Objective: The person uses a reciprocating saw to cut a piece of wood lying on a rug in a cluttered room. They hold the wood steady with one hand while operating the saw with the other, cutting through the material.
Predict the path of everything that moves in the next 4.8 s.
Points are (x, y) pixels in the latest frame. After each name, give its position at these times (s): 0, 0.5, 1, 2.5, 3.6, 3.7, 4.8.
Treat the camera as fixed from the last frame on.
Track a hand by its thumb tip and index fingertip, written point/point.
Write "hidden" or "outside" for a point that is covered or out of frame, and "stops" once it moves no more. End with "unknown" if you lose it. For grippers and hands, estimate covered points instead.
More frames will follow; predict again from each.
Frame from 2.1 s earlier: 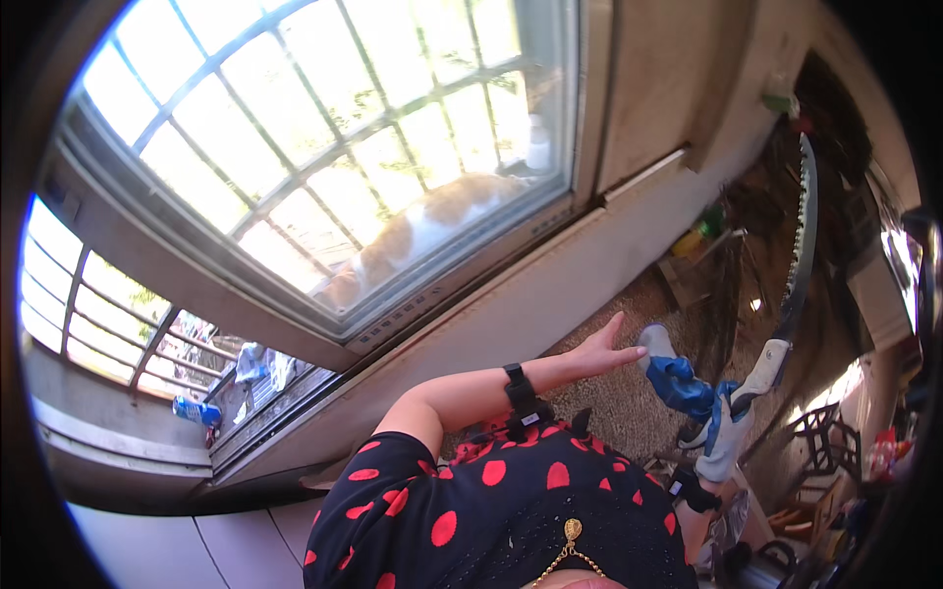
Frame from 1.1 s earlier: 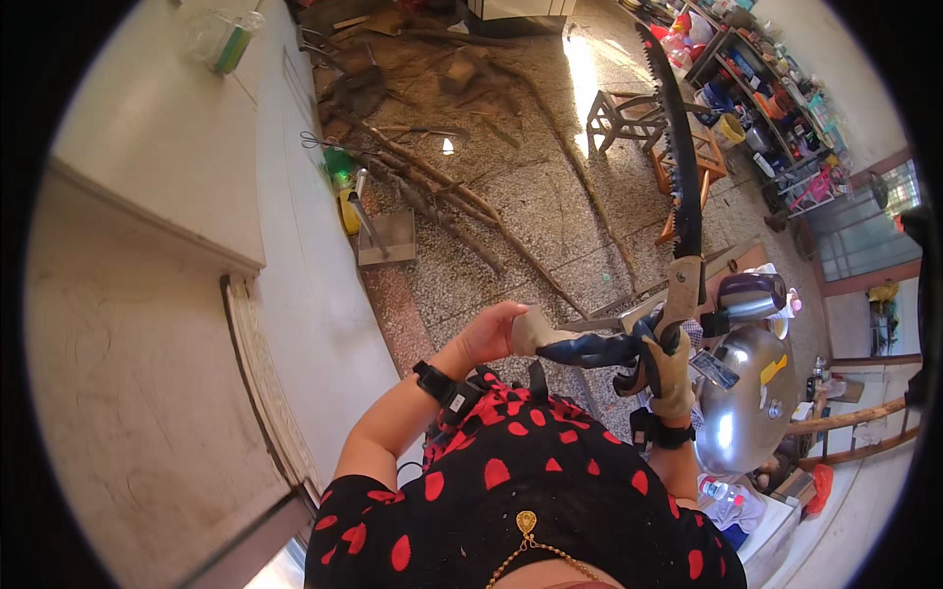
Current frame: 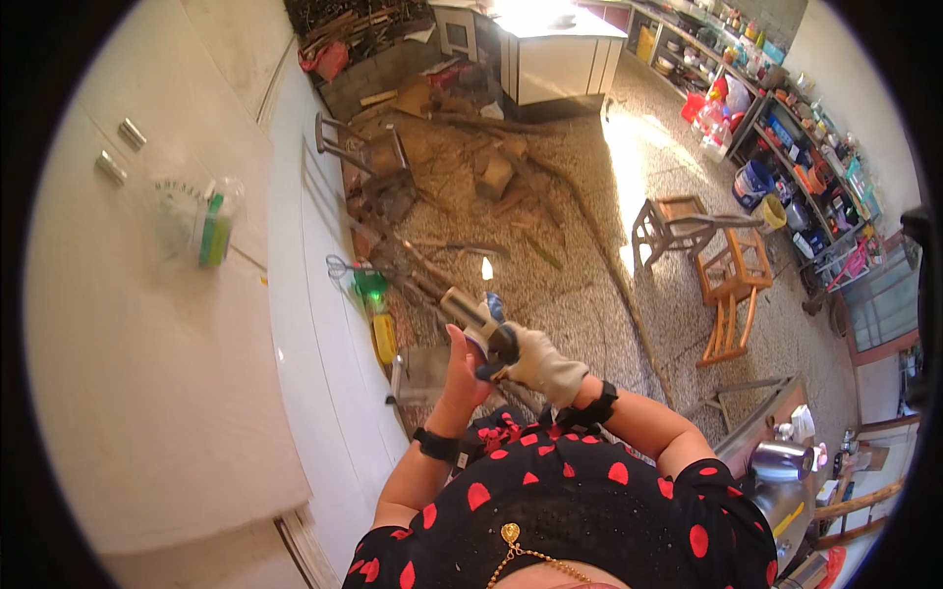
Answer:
curved pruning saw with beige handle: (435, 290) (381, 201) (365, 176) (441, 29) (552, 132) (552, 136) (529, 200)
left hand: (451, 323)/(496, 308) (414, 271)/(432, 248) (391, 209)/(421, 204) (489, 60)/(500, 67) (451, 105)/(458, 105) (444, 107)/(451, 107) (499, 152)/(503, 147)
right hand: (497, 366)/(496, 340) (434, 270)/(439, 258) (427, 209)/(424, 198) (454, 56)/(459, 59) (521, 142)/(525, 154) (520, 147)/(521, 161) (504, 203)/(502, 210)

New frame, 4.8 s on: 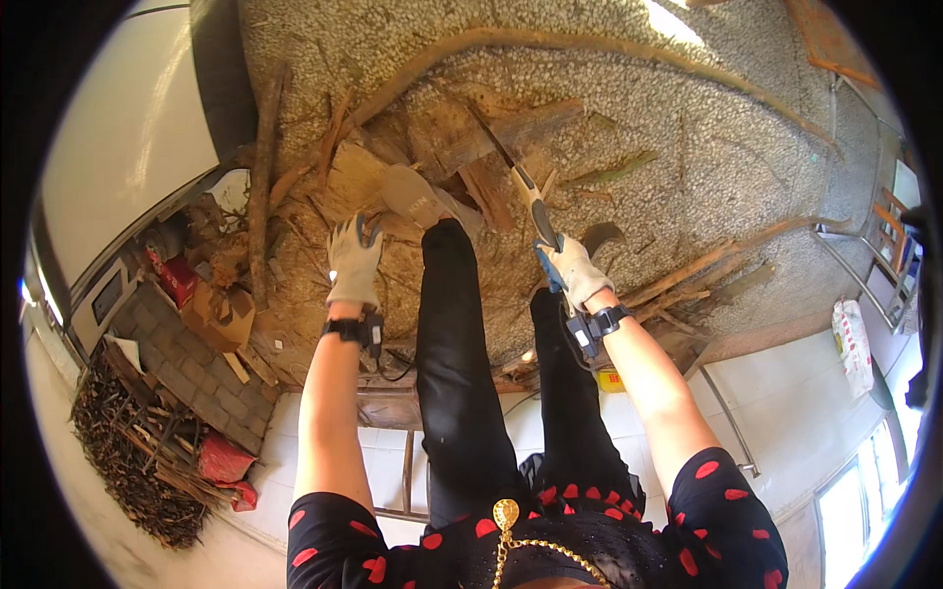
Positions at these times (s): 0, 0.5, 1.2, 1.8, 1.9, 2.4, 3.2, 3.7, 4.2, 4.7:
curved pruning saw with beige handle: (516, 174) (502, 190) (494, 176) (495, 194) (502, 205) (503, 210) (467, 158) (472, 164) (479, 180) (487, 189)
short thick wooden log: (494, 138) (509, 176) (479, 121) (484, 128) stops
left hand: (379, 233)/(358, 214) (453, 201)/(454, 154) (434, 170)/(418, 146) (445, 173)/(423, 154) stops
right hand: (537, 249)/(545, 251) (530, 258)/(527, 258) (529, 253)/(525, 256) (529, 272)/(530, 273) (537, 287)/(540, 281) (525, 285)/(540, 279) (489, 229)/(500, 239) (492, 236)/(507, 241) (504, 255)/(517, 261) (509, 267)/(523, 269)

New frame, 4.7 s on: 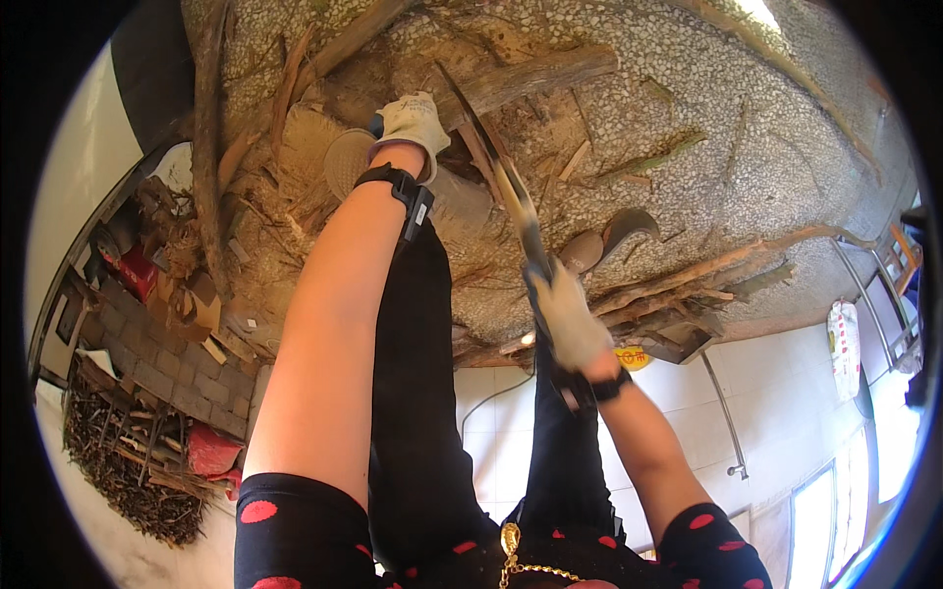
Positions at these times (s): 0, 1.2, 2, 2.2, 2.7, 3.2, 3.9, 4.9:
curved pruning saw with beige handle: (502, 165) (492, 139) (531, 221) (510, 157) (496, 138) (475, 120) (516, 204) (518, 206)
left hand: (444, 140)/(417, 106) (436, 132)/(420, 119) (446, 135)/(438, 111) (443, 128)/(440, 116) (442, 135)/(426, 111) (441, 136)/(419, 107) (442, 141)/(421, 107) (441, 128)/(423, 113)
right hand: (528, 276)/(544, 275) (521, 245)/(536, 248) (552, 326)/(562, 315) (526, 231)/(541, 229) (511, 240)/(529, 239) (496, 217)/(513, 222) (533, 320)/(550, 298) (531, 314)/(549, 292)

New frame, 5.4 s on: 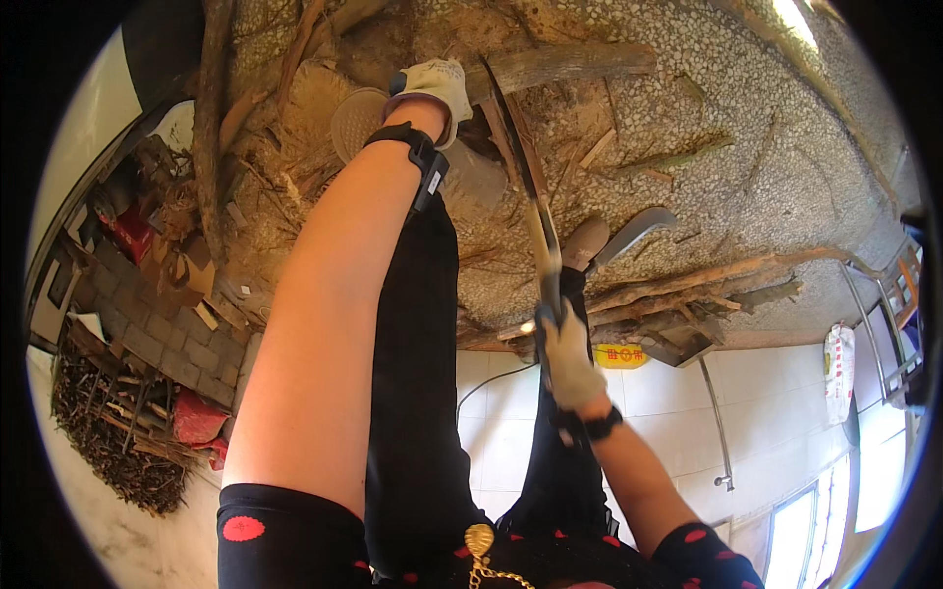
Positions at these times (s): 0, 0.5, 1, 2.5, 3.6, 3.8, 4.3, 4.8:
curved pruning saw with beige handle: (536, 203) (540, 200) (548, 218) (557, 226) (515, 115) (528, 141) (531, 171) (548, 204)
left hand: (463, 109)/(448, 64) (458, 106)/(443, 74) (458, 107)/(440, 74) (455, 101)/(441, 85) (456, 108)/(445, 78) stops
right hand: (542, 316)/(556, 292) (549, 320)/(564, 295) (557, 332)/(568, 314) (567, 338)/(577, 323) (555, 295)/(551, 236) (563, 310)/(569, 266) (550, 311)/(561, 294) (565, 334)/(576, 316)

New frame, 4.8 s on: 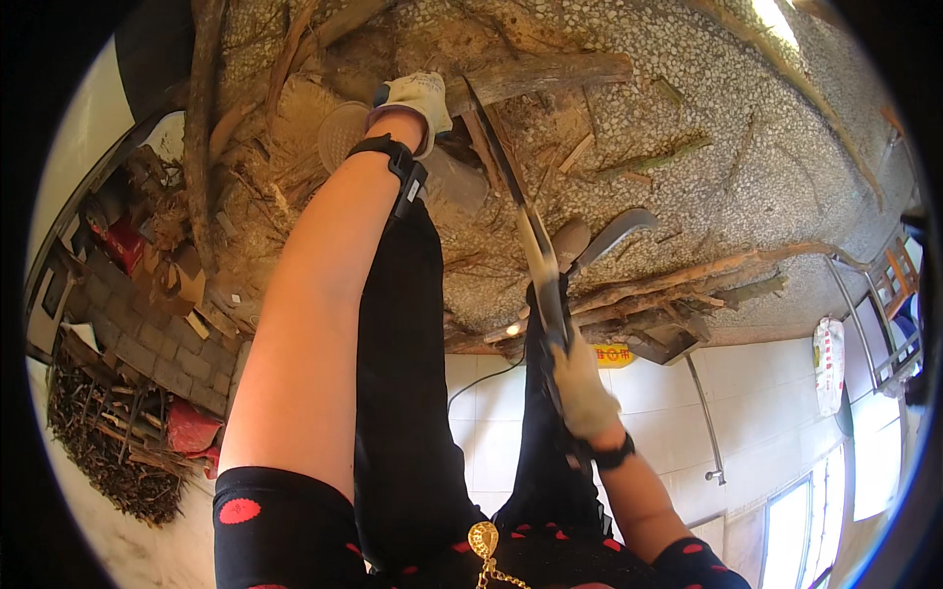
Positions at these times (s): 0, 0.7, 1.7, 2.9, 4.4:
curved pruning saw with beige handle: (526, 209) (501, 154) (478, 88) (487, 93) (497, 115)
short thick wooden log: (513, 78) (513, 77) (505, 42) (512, 63) (516, 63)
left hand: (435, 119)/(425, 84) (440, 124)/(425, 81) (448, 96)/(416, 60) (452, 103)/(424, 66) (451, 101)/(426, 74)
right hand: (545, 335)/(557, 317) (529, 287)/(545, 270) (506, 205)/(520, 201) (483, 157)/(495, 152) (492, 187)/(507, 191)

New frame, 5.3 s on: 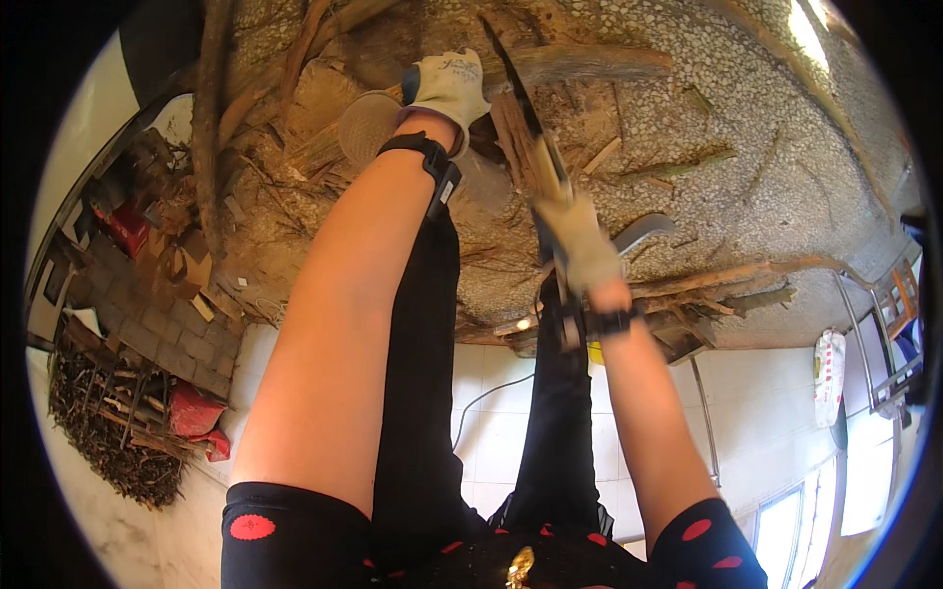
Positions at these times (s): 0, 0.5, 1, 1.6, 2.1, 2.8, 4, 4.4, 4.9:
curved pruning saw with beige handle: (539, 140) (537, 131) (535, 131) (518, 105) (524, 115) (567, 239) (516, 94) (532, 130) (534, 137)
right hand: (525, 207)/(542, 209) (523, 198)/(541, 196) (520, 212)/(534, 200) (509, 177)/(523, 179) (516, 186)/(530, 188) (542, 271)/(558, 259) (507, 166)/(519, 171) (522, 200)/(534, 189) (520, 206)/(534, 200)

